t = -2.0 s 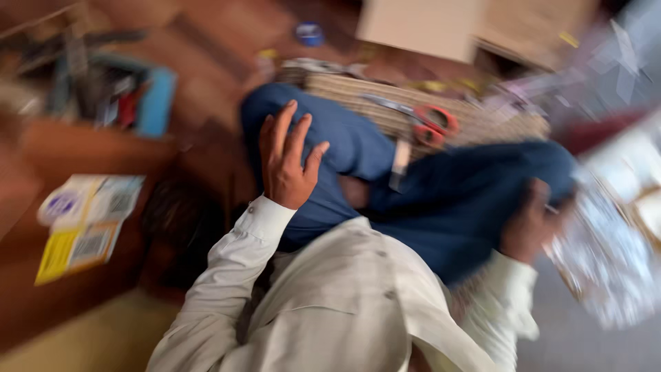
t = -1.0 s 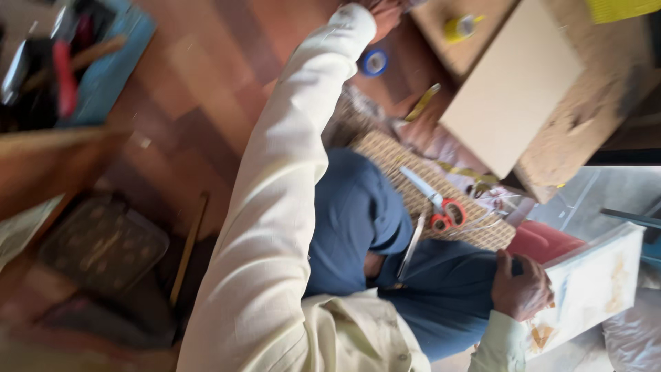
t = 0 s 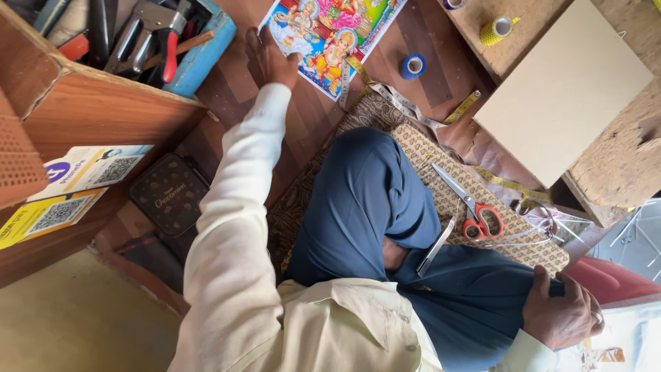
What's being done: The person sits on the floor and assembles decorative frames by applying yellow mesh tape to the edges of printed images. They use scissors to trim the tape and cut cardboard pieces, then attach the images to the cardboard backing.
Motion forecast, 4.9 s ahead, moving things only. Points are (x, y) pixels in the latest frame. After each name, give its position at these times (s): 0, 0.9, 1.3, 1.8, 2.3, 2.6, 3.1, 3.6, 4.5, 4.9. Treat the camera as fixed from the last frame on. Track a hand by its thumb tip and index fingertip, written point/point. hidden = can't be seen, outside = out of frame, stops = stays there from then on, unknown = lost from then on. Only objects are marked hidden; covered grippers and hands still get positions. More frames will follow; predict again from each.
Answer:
colorful printed picture of deities: (333, 28) (321, 28) (258, 21) (414, 85) (500, 120) (487, 114) (494, 115) (487, 120) (479, 129) (478, 134)
orange-handled scissors: (473, 209) (473, 209) (473, 209) (473, 209) (473, 209) (475, 198) (472, 198) (476, 257) (490, 235) (488, 233)
left hand: (302, 54)/(270, 23) (284, 26)/(279, 13) (309, 30)/(311, 3) unknown
right hand: (537, 281)/(556, 283) (537, 276)/(556, 278) (535, 267)/(553, 267) (522, 254)/(539, 259) (507, 242)/(527, 245) (455, 210)/(468, 202) (455, 211)/(473, 201) (464, 256)/(437, 244) (464, 230)/(451, 220) (459, 226)/(453, 217)

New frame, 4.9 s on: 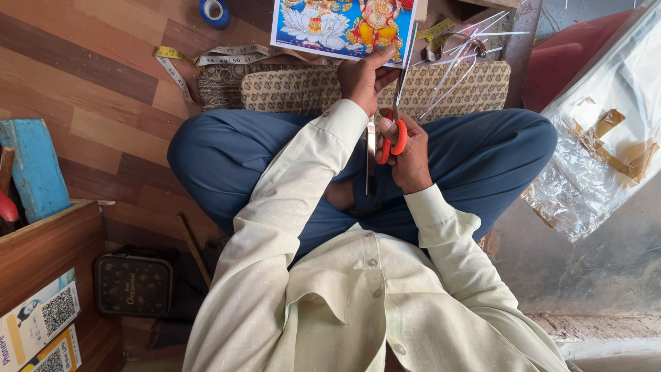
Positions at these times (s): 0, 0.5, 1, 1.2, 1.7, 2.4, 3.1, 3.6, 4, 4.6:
colorful printed picture of deities: (344, 16) (345, 15) (348, 12) (349, 13) (373, 12) (382, 10) (393, 7) (399, 1) (402, 2) (407, 3)
orange-handled scissors: (396, 114) (395, 114) (395, 115) (395, 115) (405, 106) (410, 103) (421, 89) (431, 82) (432, 82) (441, 82)
left hand: (390, 49)/(386, 45) (390, 49)/(385, 44) (391, 51)/(386, 47) (392, 52)/(388, 48) (405, 63)/(403, 62) (409, 66)/(407, 64) (415, 72)/(411, 61) (416, 74)/(412, 64) (418, 75)/(413, 64) (419, 73)/(414, 59)
right hand: (384, 120)/(381, 112) (382, 121)/(380, 113) (379, 125)/(380, 114) (376, 125)/(379, 115) (395, 108)/(390, 106) (400, 105)/(395, 107) (417, 90)/(409, 99) (433, 73)/(417, 88) (433, 71)/(423, 87) (449, 77)/(421, 96)

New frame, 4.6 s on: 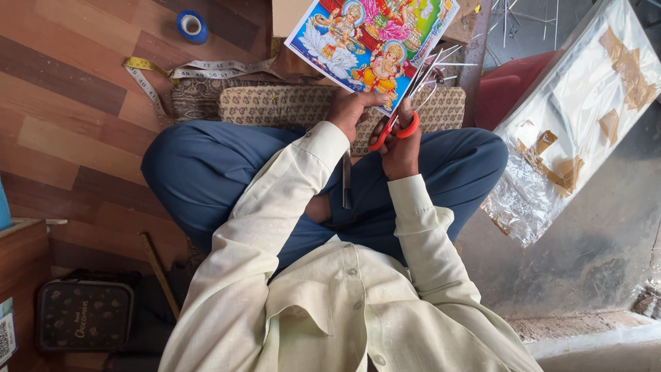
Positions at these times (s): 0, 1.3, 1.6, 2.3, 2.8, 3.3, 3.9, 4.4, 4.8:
colorful printed picture of deities: (372, 35) (372, 43) (371, 40) (364, 48) (363, 49) (371, 44) (362, 33) (339, 9) (332, 13)
orange-handled scissors: (405, 105) (417, 90) (417, 89) (415, 87) (415, 88) (410, 92) (407, 94) (405, 79) (404, 103)
left hand: (384, 97)/(379, 85) (383, 111)/(379, 86) (380, 110)/(377, 85) (368, 122)/(363, 103) (365, 122)/(360, 103) (344, 106)/(338, 98) (326, 84)/(321, 69) outside (332, 74)/(340, 85)
right hand: (411, 102)/(386, 118) (408, 79)/(403, 82) (408, 78)/(403, 86) (405, 74)/(399, 83) (406, 73)/(399, 84) (399, 77)/(393, 87) (410, 83)/(394, 84) (394, 82)/(393, 74) (431, 122)/(385, 96)

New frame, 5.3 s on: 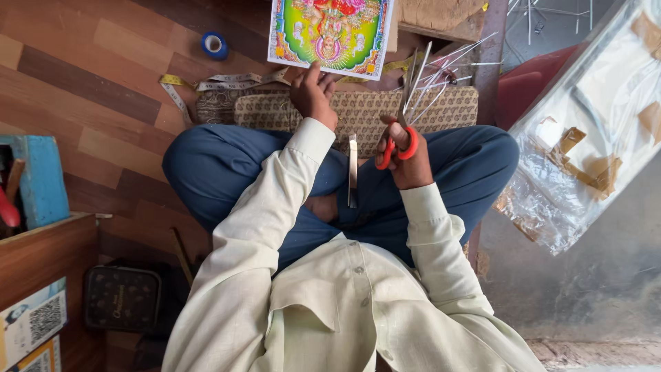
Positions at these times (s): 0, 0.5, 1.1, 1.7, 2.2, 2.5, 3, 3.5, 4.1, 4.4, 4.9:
colorful printed picture of deities: (333, 21) (339, 33) (341, 47) (340, 46) (341, 45) (342, 42) (358, 44) (363, 45) (364, 45) (371, 43) (372, 41)
orange-handled scissors: (402, 122) (389, 125) (387, 129) (387, 129) (386, 132) (386, 131) (394, 122) (397, 121) (397, 123) (402, 112) (406, 107)
left hand: (316, 67)/(315, 69) (375, 70)/(376, 67) (378, 75)/(378, 71) (376, 77)/(377, 74) (376, 80)/(376, 75) (376, 78)/(376, 75) (382, 91)/(384, 86) (385, 95)/(387, 90) (385, 97)/(384, 91) (386, 101)/(383, 96) (387, 104)/(384, 97)
right hand: (396, 125)/(380, 117) (384, 127)/(372, 129) (375, 130)/(373, 133) (372, 131)/(371, 131) (368, 134)/(369, 136) (366, 135)/(368, 137) (383, 119)/(379, 125) (386, 115)/(382, 122) (384, 117)/(381, 124) (397, 102)/(390, 116) (393, 98)/(393, 112)

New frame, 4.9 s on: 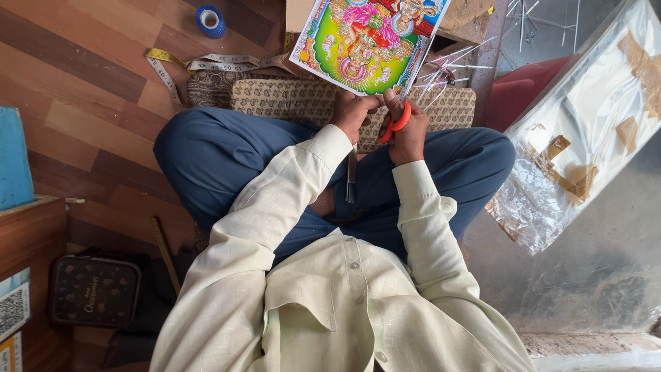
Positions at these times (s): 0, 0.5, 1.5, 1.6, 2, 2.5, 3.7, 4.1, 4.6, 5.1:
colorful printed picture of deities: (372, 33) (371, 36) (368, 37) (368, 37) (365, 39) (376, 35) outside outside outside outside
orange-handled scissors: (403, 103) (411, 91) (419, 81) (419, 82) (426, 69) (435, 76) (340, 159) (346, 169) stops
left hand: (383, 98)/(380, 91) (380, 107)/(378, 86) (381, 113)/(381, 96) (380, 114)/(380, 102) (376, 114)/(374, 95) (373, 113)/(371, 110) (346, 41)/(348, 43) (325, 43)/(319, 26) unknown
right hand: (391, 93)/(389, 108) (404, 78)/(395, 94) (404, 70)/(402, 79) (403, 71)/(401, 79) (415, 53)/(414, 80) (420, 68)/(413, 84) (341, 177)/(346, 168) (377, 93)/(429, 33) (398, 47)/(396, 31) (381, 29)/(383, 26)

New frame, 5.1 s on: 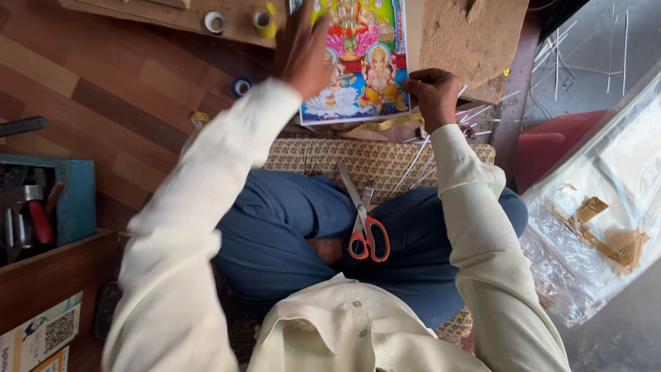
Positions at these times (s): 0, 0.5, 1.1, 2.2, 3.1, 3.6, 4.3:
colorful printed picture of deities: (353, 54) (364, 46) (363, 43) (365, 52) (363, 48) (364, 46) (364, 62)
left hand: (319, 82)/(321, 31) (315, 94)/(319, 63) (317, 95)/(322, 65) (321, 95)/(321, 64) (320, 94)/(316, 69) (320, 95)/(317, 73) (329, 97)/(318, 70)
right hand: (406, 82)/(409, 79) (409, 78)/(421, 68) (395, 110)/(406, 84) (397, 110)/(411, 87) (398, 107)/(412, 86) (394, 108)/(410, 84) (395, 109)/(408, 78)

